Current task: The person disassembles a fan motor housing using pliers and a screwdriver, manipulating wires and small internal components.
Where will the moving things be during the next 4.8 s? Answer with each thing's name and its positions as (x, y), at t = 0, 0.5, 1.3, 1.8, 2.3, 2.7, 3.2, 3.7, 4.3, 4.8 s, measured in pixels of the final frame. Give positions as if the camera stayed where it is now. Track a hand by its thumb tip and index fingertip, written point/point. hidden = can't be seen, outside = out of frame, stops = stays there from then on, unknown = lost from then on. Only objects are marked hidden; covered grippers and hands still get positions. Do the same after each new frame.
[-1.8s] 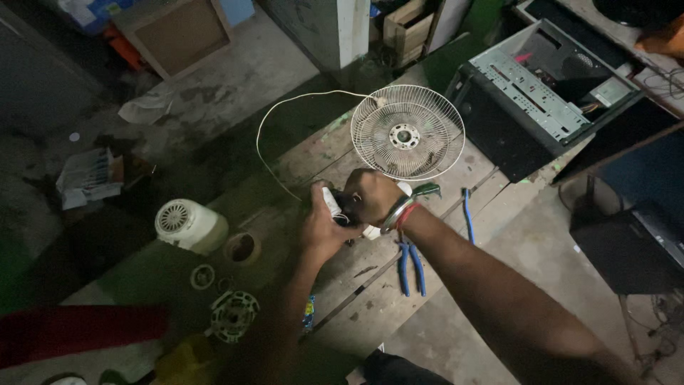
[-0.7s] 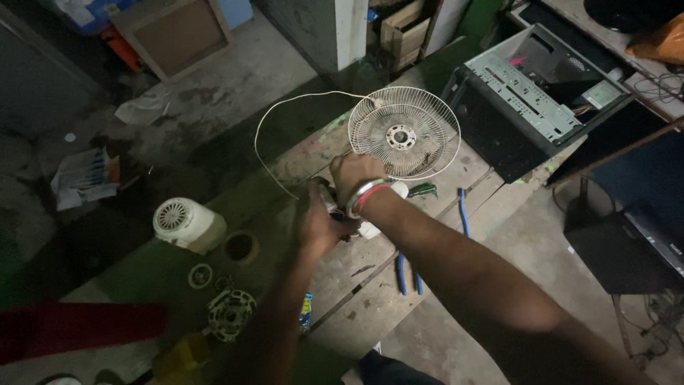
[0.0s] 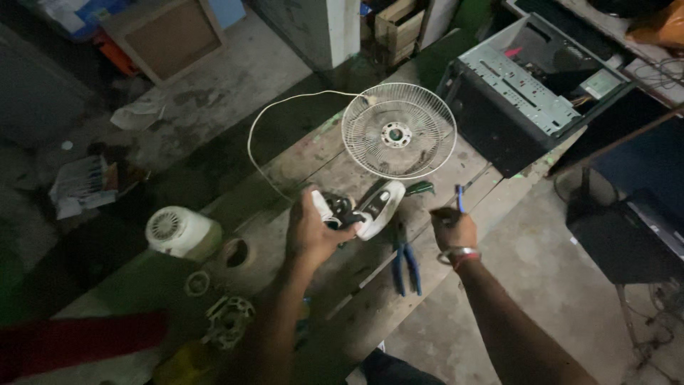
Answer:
green-handled screwdriver: (413, 189) (432, 192) (466, 197) (414, 254) (405, 257) (406, 257) (405, 257) (405, 255) (415, 255) (415, 259)
left hand: (357, 226)/(315, 186) (352, 228)/(310, 188) (361, 232)/(303, 185) (362, 238)/(318, 193) (359, 238)/(315, 194) (360, 237)/(316, 195) (359, 240)/(313, 195) (362, 239)/(320, 193) (363, 238)/(325, 195) (366, 238)/(326, 194)
right hand: (433, 215)/(433, 210) (418, 206)/(420, 195) (477, 207)/(475, 194) (442, 257)/(442, 247) (428, 257)/(429, 245) (429, 258)/(431, 247) (427, 258)/(428, 247) (425, 253)/(436, 247) (427, 261)/(439, 241) (429, 262)/(433, 259)

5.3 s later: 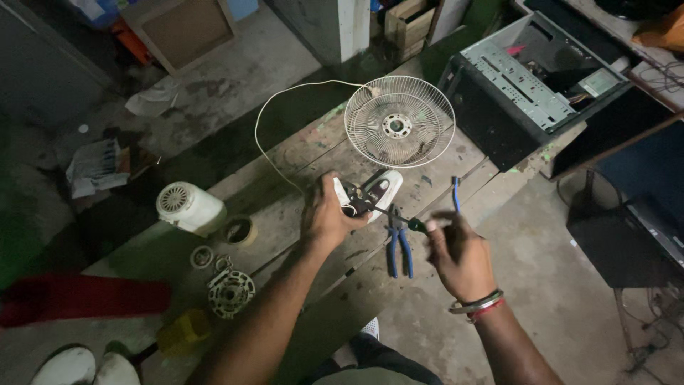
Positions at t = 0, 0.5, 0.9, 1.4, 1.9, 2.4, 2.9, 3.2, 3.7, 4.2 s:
green-handled screwdriver: (414, 224) (416, 230) (416, 225) (418, 229) (416, 234) (416, 237) (412, 239) (408, 242) (415, 244) (411, 247)
left hand: (367, 217)/(334, 173) (369, 221)/(336, 175) (368, 220)/(335, 174) (371, 219)/(338, 172) (369, 219)/(338, 173) (371, 224)/(340, 174) (371, 229)/(339, 180) (375, 226)/(346, 177) (373, 230)/(344, 181) (375, 231)/(349, 184)
right hand: (429, 229)/(435, 233) (435, 229)/(438, 238) (429, 238)/(441, 227) (425, 242)/(439, 227) (425, 240)/(430, 233) (423, 243)/(418, 227) (414, 254)/(410, 237) (414, 246)/(410, 240) (412, 253)/(414, 243) (409, 256)/(411, 244)

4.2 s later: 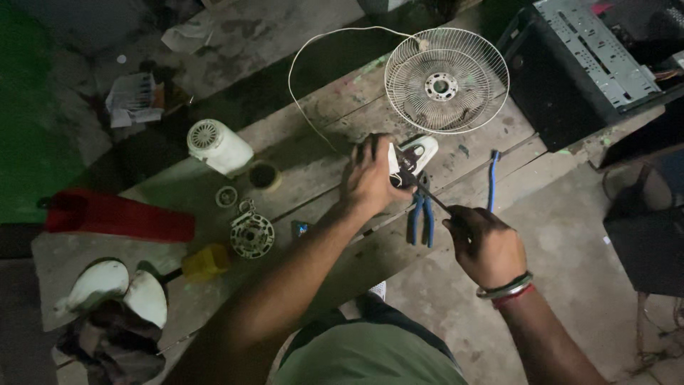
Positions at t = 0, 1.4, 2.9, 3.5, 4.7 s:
green-handled screwdriver: (451, 214) (455, 218) (456, 212) (448, 199) (451, 209)
left hand: (411, 192)/(389, 138) (407, 193)/(386, 138) (409, 190)/(378, 135) (410, 190)/(379, 139) (403, 197)/(369, 131)

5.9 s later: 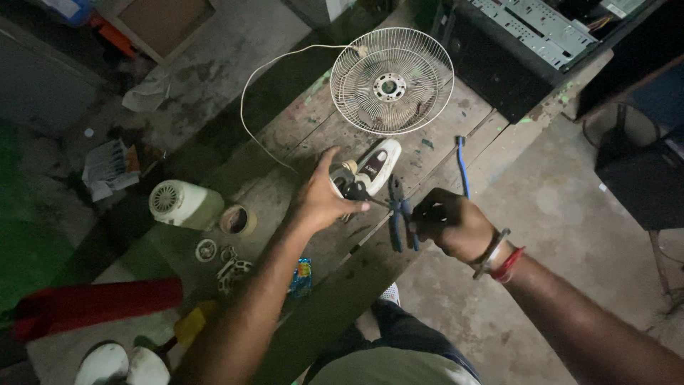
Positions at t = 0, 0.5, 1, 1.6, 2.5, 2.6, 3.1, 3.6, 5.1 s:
right hand: (418, 227)/(415, 212) (409, 234)/(413, 234) (413, 234)/(400, 221) (414, 212)/(416, 222) (416, 220)/(414, 222) (411, 228)/(412, 220) (415, 213)/(410, 225) (420, 232)/(420, 217) (410, 215)/(418, 232)

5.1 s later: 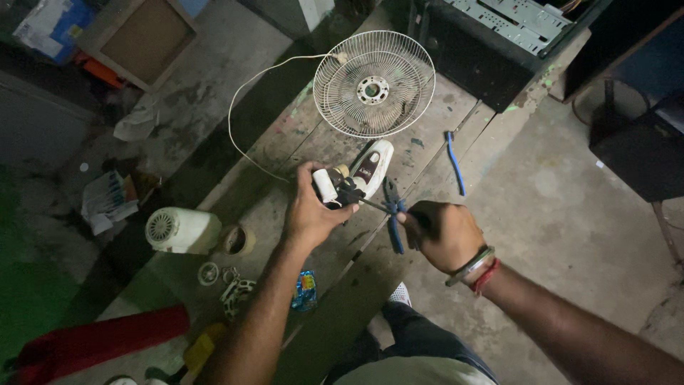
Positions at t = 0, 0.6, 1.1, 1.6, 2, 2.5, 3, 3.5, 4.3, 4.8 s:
table fan body with exposed motor and white base: (347, 181) (350, 180) (349, 178) (338, 187) (354, 176) (331, 179) (335, 176) (328, 168) (325, 178) (322, 184)
green-handled screwdriver: (402, 216) (404, 214) (399, 222) (335, 228) (219, 225) (224, 239) (210, 221) (184, 187) (193, 184) (230, 208)
left hand: (357, 207)/(321, 167) (357, 206)/(317, 164) (355, 204)/(323, 164) (351, 209)/(327, 173) (367, 193)/(355, 168) (362, 183)/(345, 164) (360, 169)/(354, 160) (330, 184)/(323, 161) (339, 187)/(333, 183) (334, 185)/(338, 173)
right hand: (400, 217)/(410, 232) (401, 222)/(412, 222) (407, 213)/(401, 229) (316, 245)/(318, 239) (214, 240)/(217, 229) (228, 239)/(221, 235) (232, 237)/(226, 234) (180, 207)/(186, 202) (191, 224)/(193, 207) (230, 223)/(235, 214)

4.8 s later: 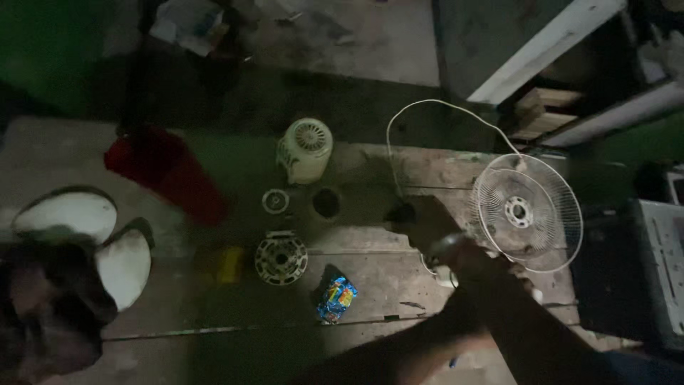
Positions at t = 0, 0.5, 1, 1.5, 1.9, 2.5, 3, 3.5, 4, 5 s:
table fan body with exposed motor and white base: (502, 280) (478, 267) (479, 272) (480, 275) (486, 271) (515, 262) (532, 283) (530, 287) (534, 292) (527, 286)
green-handled screwdriver: (400, 212) (368, 203) (343, 196) (323, 190) (341, 174) (588, 253) (594, 326) (563, 322) (545, 299) (534, 286)
left hand: (525, 297)/(528, 288) (525, 290)/(523, 278) (525, 293)/(525, 281) (532, 300)/(536, 288) (511, 297)/(514, 286) (517, 303)/(531, 247) (521, 310)/(534, 256) (518, 298)/(523, 252) (528, 315)/(536, 253) (522, 315)/(525, 248)
right hand: (388, 224)/(395, 218) (366, 228)/(372, 224) (319, 214)/(328, 210) (312, 200)/(321, 202) (334, 189)/(340, 196) (565, 250)/(558, 242) (576, 312)/(568, 305) (553, 311)/(543, 307) (534, 290)/(528, 287) (519, 285)/(513, 283)

